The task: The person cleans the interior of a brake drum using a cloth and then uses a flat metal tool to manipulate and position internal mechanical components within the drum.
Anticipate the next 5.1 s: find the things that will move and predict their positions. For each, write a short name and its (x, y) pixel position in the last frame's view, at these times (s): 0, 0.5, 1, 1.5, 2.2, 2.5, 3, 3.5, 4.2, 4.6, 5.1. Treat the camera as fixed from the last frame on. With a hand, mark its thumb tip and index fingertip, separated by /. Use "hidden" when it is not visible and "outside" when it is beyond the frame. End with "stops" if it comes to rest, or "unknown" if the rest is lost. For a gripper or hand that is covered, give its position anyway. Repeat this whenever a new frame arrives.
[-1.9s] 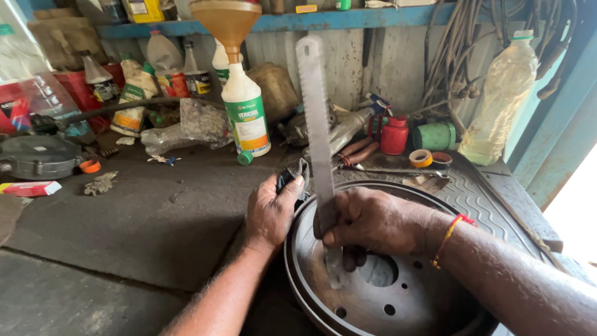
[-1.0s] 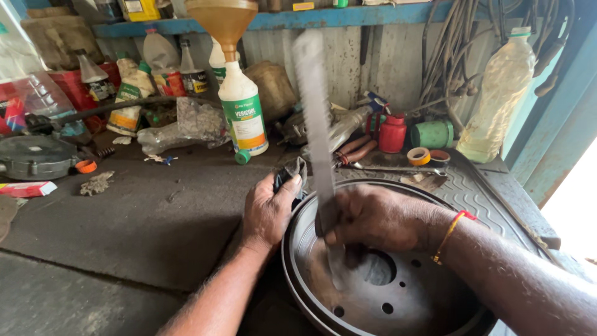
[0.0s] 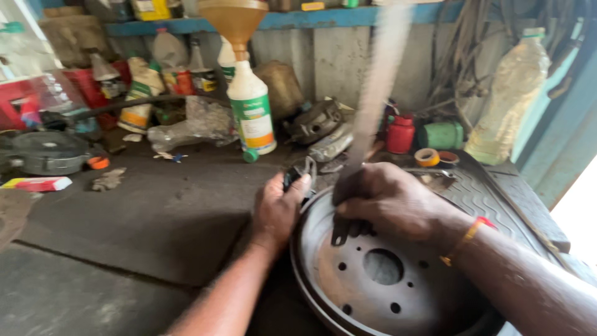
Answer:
flat steel hacksaw blade: (368, 121) (418, 198) (477, 290) (452, 254) (476, 172) (436, 131) (467, 156) (481, 186) (451, 248) (463, 245) (466, 230)
dark grey cloth: (300, 175) (303, 175) (303, 174) (304, 176) (353, 182) (328, 176) (333, 183) (309, 174) (313, 176) stops
left hand: (305, 178)/(307, 183) (310, 178)/(307, 179) (310, 177)/(306, 183) (310, 180)/(307, 181) (353, 196)/(351, 185) (333, 175)/(342, 181) (335, 183)/(349, 180) (303, 166)/(320, 169) (309, 167)/(322, 171) stops
right hand: (340, 214)/(335, 213) (392, 315)/(355, 298) (387, 290)/(360, 278) (362, 251)/(346, 237) (393, 183)/(375, 177) (392, 198)/(405, 199) (437, 156)/(418, 132) (398, 205)/(386, 190) (377, 265)/(359, 245) (383, 269)/(372, 259) (389, 258)/(381, 249)

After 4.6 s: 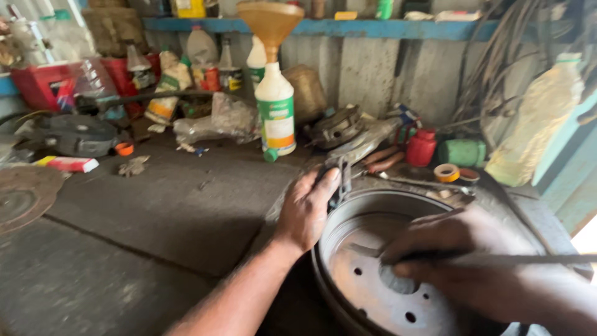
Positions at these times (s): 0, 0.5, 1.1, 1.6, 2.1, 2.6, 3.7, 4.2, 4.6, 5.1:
flat steel hacksaw blade: (485, 259) (489, 246) (503, 236) (500, 231) (489, 231) (486, 230) (471, 242) (463, 237) (460, 239) (461, 251)
right hand: (403, 277)/(391, 266) (409, 267)/(400, 257) (392, 246)/(409, 253) (395, 252)/(410, 260) (387, 250)/(402, 251) (396, 250)/(412, 252) (381, 257)/(389, 253) (376, 253)/(385, 248) (379, 260)/(387, 261) (373, 268)/(384, 268)

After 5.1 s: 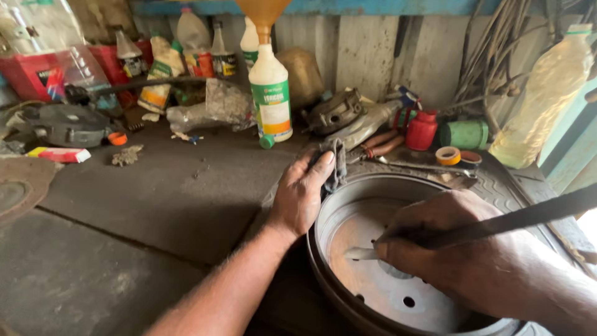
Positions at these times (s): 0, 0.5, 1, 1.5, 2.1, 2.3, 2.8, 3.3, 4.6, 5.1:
flat steel hacksaw blade: (466, 232) (465, 237) (469, 238) (468, 226) (465, 226) (428, 225) (462, 207) (494, 192) (480, 199) (467, 206)
right hand: (374, 251)/(385, 251) (372, 259)/(384, 253) (375, 265)/(392, 263) (371, 261)/(385, 260) (369, 245)/(392, 246) (371, 240)/(391, 242) (374, 235)/(384, 232) (384, 230)/(397, 229) (393, 221)/(401, 220) (372, 221)/(382, 206)

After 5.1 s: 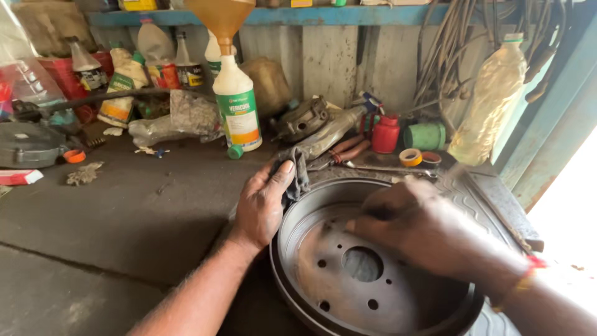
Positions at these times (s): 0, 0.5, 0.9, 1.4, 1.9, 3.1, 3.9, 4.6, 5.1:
flat steel hacksaw blade: (420, 201) (427, 187) (406, 205) (445, 198) (432, 196) (412, 222) (430, 212) (438, 218) (441, 220)
right hand: (332, 221)/(343, 205) (347, 230)/(352, 229) (357, 224)/(368, 229) (357, 220)/(374, 221) (351, 214)/(368, 215) (341, 240)/(357, 235) (343, 240)/(356, 236) (346, 244)/(358, 239) (337, 251)/(347, 244)

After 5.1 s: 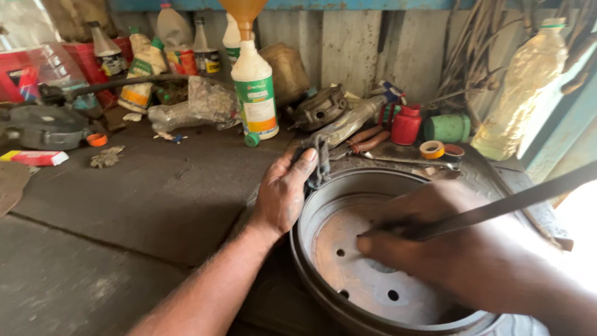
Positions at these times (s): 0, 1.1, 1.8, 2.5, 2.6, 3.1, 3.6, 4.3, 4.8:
flat steel hacksaw blade: (471, 217) (471, 211) (478, 183) (482, 195) (479, 195) (509, 164) (524, 174) (515, 178) (551, 161)
dark grey cloth: (318, 161) (318, 159) (321, 159) (319, 162) (321, 160) (335, 150) (373, 214) (401, 294) (275, 143)
round metal brake drum: (394, 250) (395, 248) (396, 249) (395, 250) (397, 249) (401, 248) (400, 256) (401, 254) (413, 257)
left hand: (312, 150)/(327, 149) (312, 149)/(326, 147) (313, 155)/(329, 151) (314, 152)/(330, 147) (312, 153)/(329, 149) (334, 162)/(344, 151) (366, 199)/(360, 203) (388, 318)/(387, 301) (269, 127)/(268, 132)
right hand: (360, 245)/(369, 238) (367, 236)/(383, 230) (382, 215)/(398, 213) (380, 212)/(393, 220) (379, 218)/(391, 227) (435, 152)/(428, 161) (425, 161)/(431, 163) (413, 174)/(429, 174) (418, 174)/(418, 185)

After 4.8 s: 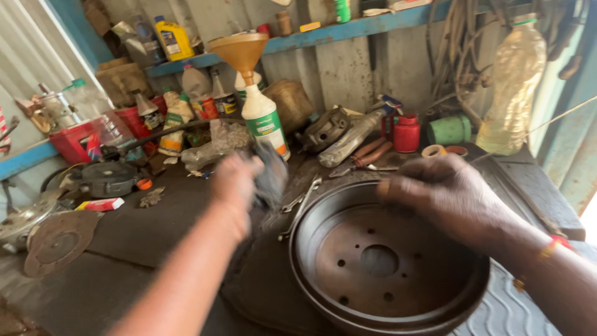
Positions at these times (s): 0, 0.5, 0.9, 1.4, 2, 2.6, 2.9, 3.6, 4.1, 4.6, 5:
flat steel hacksaw blade: (485, 156) (406, 218) (403, 223) (408, 235) (413, 248) (399, 233) (397, 227) (422, 223) (427, 216) (422, 230) (426, 242)
dark grey cloth: (269, 174) (301, 195) (298, 200) stops
left hand: (262, 161)/(262, 165) (295, 201)/(296, 201) stops
right hand: (378, 184)/(386, 193) (329, 235)/(345, 232) (329, 247)/(345, 244) (317, 259)/(332, 253) (319, 261)/(336, 253) (326, 256)/(335, 247) (326, 246)/(326, 227) (337, 265)/(337, 258) (334, 265)/(340, 256) (327, 273)/(323, 268) (332, 272)/(329, 265)

